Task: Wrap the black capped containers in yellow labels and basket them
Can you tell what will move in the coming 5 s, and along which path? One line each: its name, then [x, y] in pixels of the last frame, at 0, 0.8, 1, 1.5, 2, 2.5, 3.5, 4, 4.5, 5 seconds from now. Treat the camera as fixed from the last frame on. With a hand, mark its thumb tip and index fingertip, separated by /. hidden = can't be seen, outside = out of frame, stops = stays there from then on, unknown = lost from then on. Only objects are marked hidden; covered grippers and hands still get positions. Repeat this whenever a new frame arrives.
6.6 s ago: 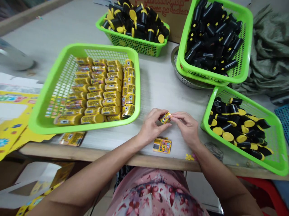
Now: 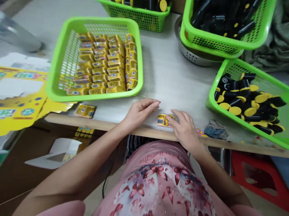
black container with yellow cap: hidden hidden [258, 111] [203, 108] [175, 109] [174, 110] [167, 111] [166, 104] [165, 109] [162, 107]
yellow label sleeve: [166, 121] [175, 113] [177, 109] [172, 113] [166, 112] [164, 112] [165, 114] [165, 105] [165, 111] [164, 110]
left hand: [159, 103]/[160, 105] [182, 111]/[176, 111] [181, 108]/[175, 106] [171, 114]/[169, 111] [171, 117]/[171, 109] [172, 116]/[171, 110] [168, 110]/[170, 113] [171, 109]/[167, 103] [167, 106]/[172, 109] [170, 110]/[165, 106]
right hand: [173, 122]/[165, 117] [179, 111]/[179, 111] [236, 110]/[254, 104] [212, 111]/[209, 103] [179, 111]/[178, 106] [177, 114]/[177, 107] [173, 114]/[167, 105] [163, 115]/[172, 95] [167, 116]/[167, 98] [163, 118]/[159, 101]

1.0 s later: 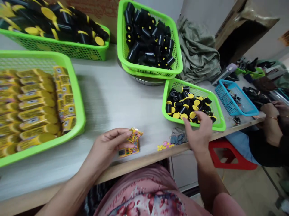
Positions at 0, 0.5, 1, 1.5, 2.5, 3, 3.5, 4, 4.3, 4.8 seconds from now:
black container with yellow cap: [194, 116] [158, 127] [135, 135] [133, 137] [125, 142] [123, 134] [121, 141] [118, 140] [117, 140] [103, 145]
yellow label sleeve: [135, 136] [131, 142] [123, 143] [120, 144] [121, 146] [120, 135] [120, 144] [118, 142] [116, 143] [102, 146]
left hand: [137, 134]/[132, 134] [129, 144]/[128, 141] [130, 147]/[130, 137] [130, 145]/[130, 138] [122, 143]/[129, 142] [126, 139]/[124, 132] [120, 139]/[129, 138] [125, 142]/[122, 137] [121, 141]/[121, 134] [116, 147]/[113, 128]
right hand: [182, 119]/[191, 112] [164, 127]/[162, 121] [138, 137]/[137, 131] [137, 140]/[136, 133] [132, 142]/[123, 136] [123, 147]/[127, 123] [126, 147]/[117, 131] [124, 150]/[110, 137] [124, 146]/[106, 133] [126, 146]/[91, 152]

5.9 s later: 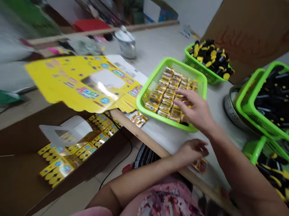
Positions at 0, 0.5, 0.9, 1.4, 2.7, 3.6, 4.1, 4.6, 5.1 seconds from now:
black container with yellow cap: [164, 97] [154, 95] stops
yellow label sleeve: [164, 96] [153, 95] stops
black container with yellow cap: hidden hidden hidden hidden [229, 166] [222, 165] [219, 163] [217, 157] [209, 154]
yellow label sleeve: hidden [198, 161] [211, 162] [221, 162] [217, 162] [211, 164] [212, 161] [212, 159] [207, 154]
left hand: [209, 155]/[208, 150] [210, 148]/[207, 143] [219, 170]/[212, 165] [225, 164]/[215, 161] [221, 163]/[216, 159] [223, 167]/[217, 153] [222, 171]/[217, 151] [221, 164]/[215, 144] [218, 163]/[214, 142]
right hand: [174, 102]/[173, 95] [206, 168]/[202, 159] [215, 169]/[208, 159] [253, 174]/[247, 164] [227, 171]/[224, 159] [219, 168]/[215, 160] [219, 165]/[214, 154] [223, 165]/[217, 150] [214, 153]/[211, 151]

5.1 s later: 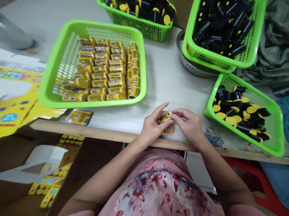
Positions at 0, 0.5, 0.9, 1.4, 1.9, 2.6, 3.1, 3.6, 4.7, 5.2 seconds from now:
black container with yellow cap: [167, 118] [171, 114] [170, 118] [169, 116] [157, 88] [117, 85] [96, 84] stops
yellow label sleeve: [165, 119] [170, 118] [169, 119] [169, 116] [158, 87] [116, 85] [94, 84] stops
black container with yellow cap: hidden hidden hidden hidden hidden hidden hidden hidden [230, 96] [186, 114]
yellow label sleeve: hidden hidden hidden hidden hidden hidden [164, 127] [163, 129] [174, 123] [173, 121]
left hand: [174, 122]/[169, 104] [173, 116]/[168, 103] [170, 113]/[175, 116] [175, 119]/[169, 107] [168, 126]/[166, 107] [157, 113]/[158, 110] [161, 112]/[159, 107] [160, 122]/[159, 120] [175, 124]/[171, 124] [175, 123]/[172, 118]
right hand: [171, 114]/[170, 114] [168, 122]/[170, 103] [169, 124]/[173, 105] [170, 122]/[174, 105] [164, 97]/[154, 83] [131, 92]/[125, 91] [170, 130]/[165, 129] [169, 131]/[164, 128] [223, 97]/[225, 88] [194, 111]/[187, 108]

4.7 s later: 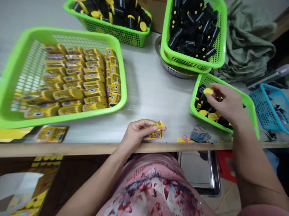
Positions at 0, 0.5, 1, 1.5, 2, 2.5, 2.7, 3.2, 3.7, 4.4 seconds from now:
black container with yellow cap: [208, 95] [169, 117] [165, 117] [160, 119] [161, 120] [158, 118] [157, 118] [158, 117] [159, 118] [154, 121]
yellow label sleeve: [159, 127] [157, 125] [154, 124] [149, 123] [150, 124] [149, 124] [149, 124] [152, 122] stops
left hand: [159, 128]/[157, 128] [159, 127]/[157, 123] [159, 126]/[158, 121] [161, 128]/[154, 122] [161, 128]/[156, 122] [160, 126]/[153, 120] [159, 126]/[153, 120] [159, 125]/[155, 120] [162, 130]/[157, 115] [158, 123]/[153, 113]
right hand: [203, 97]/[203, 88] [175, 114]/[170, 111] [169, 116]/[168, 111] [165, 117]/[164, 114] [164, 117]/[164, 116] [161, 119]/[164, 115] [159, 118]/[163, 115] [161, 117]/[164, 115] [155, 122]/[161, 114] [160, 119]/[155, 120]

